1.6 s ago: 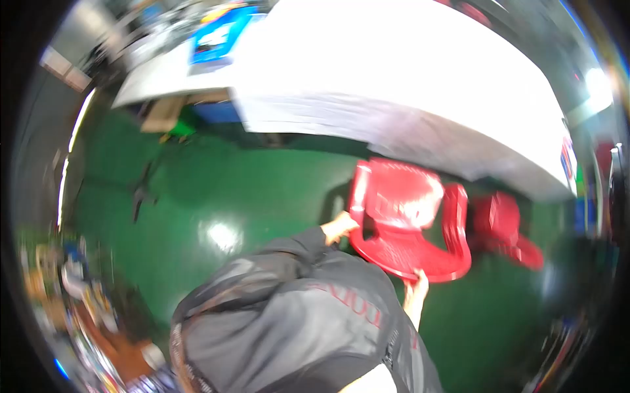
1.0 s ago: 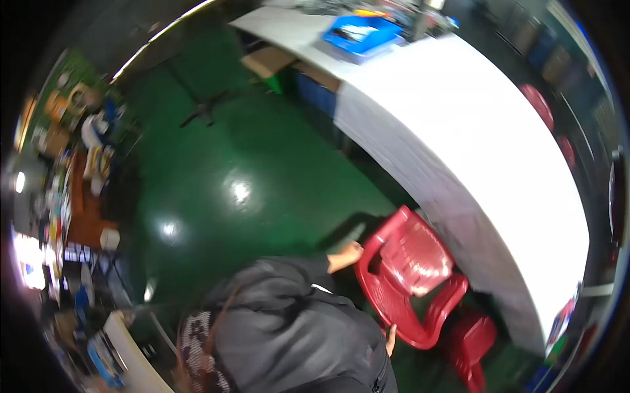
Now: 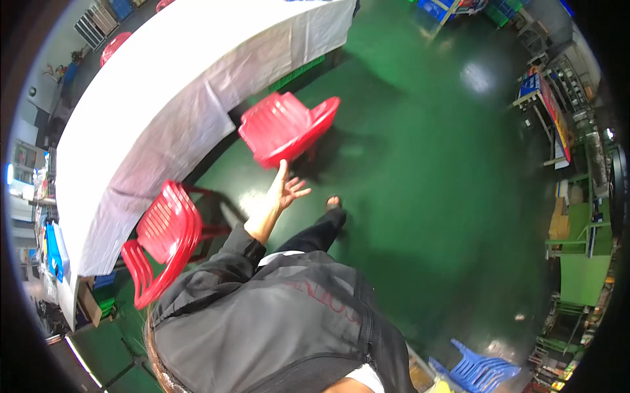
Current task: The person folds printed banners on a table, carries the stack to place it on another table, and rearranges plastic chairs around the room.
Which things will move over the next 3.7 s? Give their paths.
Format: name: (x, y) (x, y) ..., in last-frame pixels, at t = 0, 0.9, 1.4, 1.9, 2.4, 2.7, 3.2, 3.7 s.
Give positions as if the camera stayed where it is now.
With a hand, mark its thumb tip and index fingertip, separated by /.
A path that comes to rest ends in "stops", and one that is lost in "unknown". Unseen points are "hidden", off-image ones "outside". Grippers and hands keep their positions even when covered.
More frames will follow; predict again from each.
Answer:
small red plastic chair: (285, 130) (289, 127) (271, 74) stops
left hand: (282, 163)/(286, 175) (272, 132)/(257, 139) (297, 7)/(293, 8) outside/(292, 3) (290, 2)/(289, 7) outside outside outside
right hand: (362, 291)/(354, 287) (410, 55)/(409, 58) outside outside outside outside outside outside

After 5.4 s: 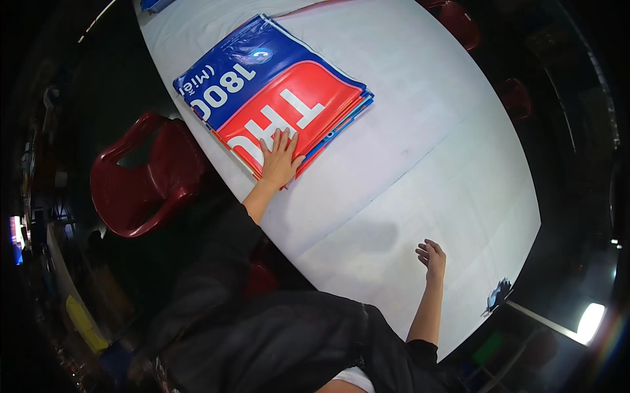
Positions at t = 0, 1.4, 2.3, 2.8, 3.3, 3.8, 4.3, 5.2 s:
stack of folded printed banners: (271, 101) (266, 94) (284, 118) stops
red and blue printed banner: (271, 98) (263, 89) (267, 101) (276, 102) (387, 272) (437, 319) (395, 316) (381, 292)
left hand: (304, 156)/(295, 135) (203, 67)/(199, 66) (277, 123)/(269, 108) (302, 128)/(298, 127) (369, 314)/(368, 312) (432, 353)/(432, 351) (301, 345)/(300, 328) (305, 322)/(293, 315)
right hand: (429, 246)/(426, 241) (381, 261)/(376, 264) (388, 275)/(383, 277) (389, 279)/(385, 279) (418, 297)/(419, 283) (441, 320)/(436, 313) (429, 325)/(428, 321) (441, 249)/(444, 243)

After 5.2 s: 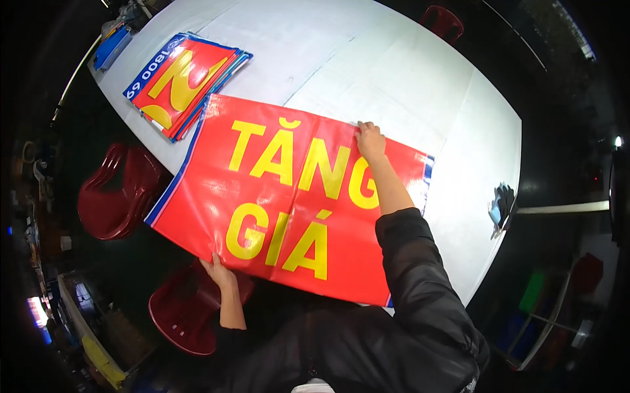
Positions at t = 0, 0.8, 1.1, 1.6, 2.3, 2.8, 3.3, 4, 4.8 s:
red and blue printed banner: (290, 196) (284, 206) (282, 219) (287, 203) (294, 202) (413, 109) (377, 117) (387, 114) (387, 114)
left hand: (215, 251)/(202, 245) (211, 250)/(202, 246) (205, 251)/(205, 244) (205, 254)/(208, 245) (218, 244)/(214, 233) (225, 229)/(219, 216) unknown
right hand: (358, 133)/(360, 125) (332, 192)/(336, 183) (320, 280)/(314, 274) (338, 133)/(344, 122) (331, 227)/(328, 212) (543, 22)/(548, 19) (397, 140)/(392, 121) (232, 343)/(220, 332) (125, 286)/(126, 282)

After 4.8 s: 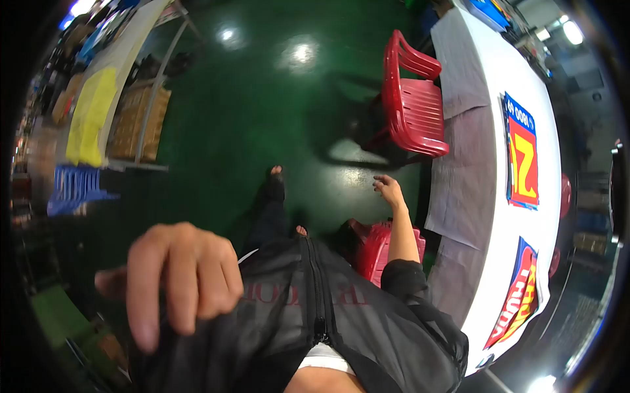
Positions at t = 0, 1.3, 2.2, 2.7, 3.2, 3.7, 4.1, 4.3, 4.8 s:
stack of red plastic armchairs: (411, 103) (403, 98) (236, 251) (242, 356) outside outside outside outside outside
left hand: (89, 269)/(155, 352) (416, 34)/(414, 41) (330, 261)/(320, 258) outside/(304, 389) outside outside outside outside (500, 382)/(499, 382)
right hand: (379, 182)/(378, 178) (431, 128)/(423, 131) (152, 268)/(160, 261) (184, 374)/(188, 365) outside outside outside outside outside

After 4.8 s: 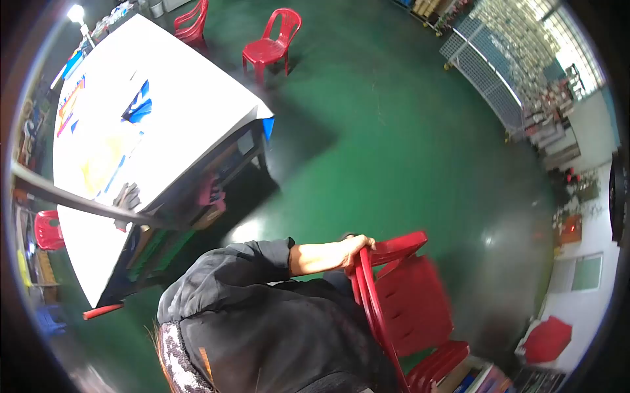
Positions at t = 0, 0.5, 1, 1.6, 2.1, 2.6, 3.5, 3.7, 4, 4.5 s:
stack of red plastic armchairs: (404, 312) (441, 144) (412, 46) outside outside outside (197, 3) stops
left hand: (374, 248)/(371, 251) (392, 95)/(395, 105) (371, 18)/(374, 24) outside outside outside outside outside outside outside
right hand: (426, 371)/(420, 365) (500, 150)/(494, 157) (450, 40)/(451, 42) outside outside outside outside outside outside outside

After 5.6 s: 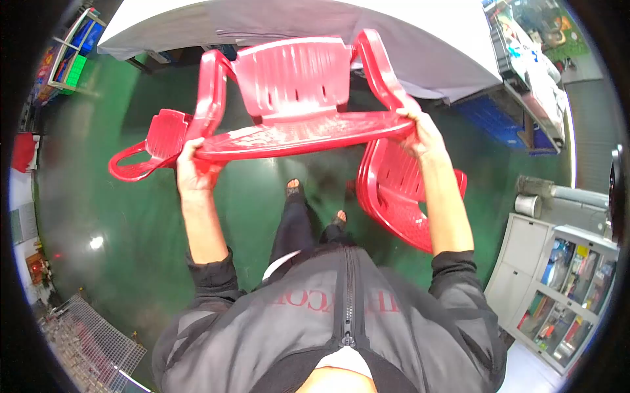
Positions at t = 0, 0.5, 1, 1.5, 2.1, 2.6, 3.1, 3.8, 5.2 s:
red plastic armchair: (298, 103) (419, 167) (485, 195) (441, 199) (430, 195) (427, 185) (427, 185) (427, 185) hidden
small red plastic chair: (157, 144) (157, 144) (157, 144) (157, 144) (157, 144) (157, 144) (157, 146) (252, 142) (197, 91)
left hand: (200, 140)/(208, 129) (316, 362)/(324, 339) (490, 316)/(489, 293) (436, 248)/(436, 245) (425, 225)/(407, 240) (183, 183)/(188, 189) (130, 168)/(136, 174) (240, 184)/(244, 187) (119, 121)/(121, 121)
right hand: (400, 111)/(397, 108) (561, 287)/(562, 266) (544, 304)/(542, 298) (505, 271)/(500, 264) (489, 249)/(505, 246) (377, 218)/(381, 191) (371, 225)/(378, 194) (256, 167)/(264, 165) (190, 63)/(194, 59)

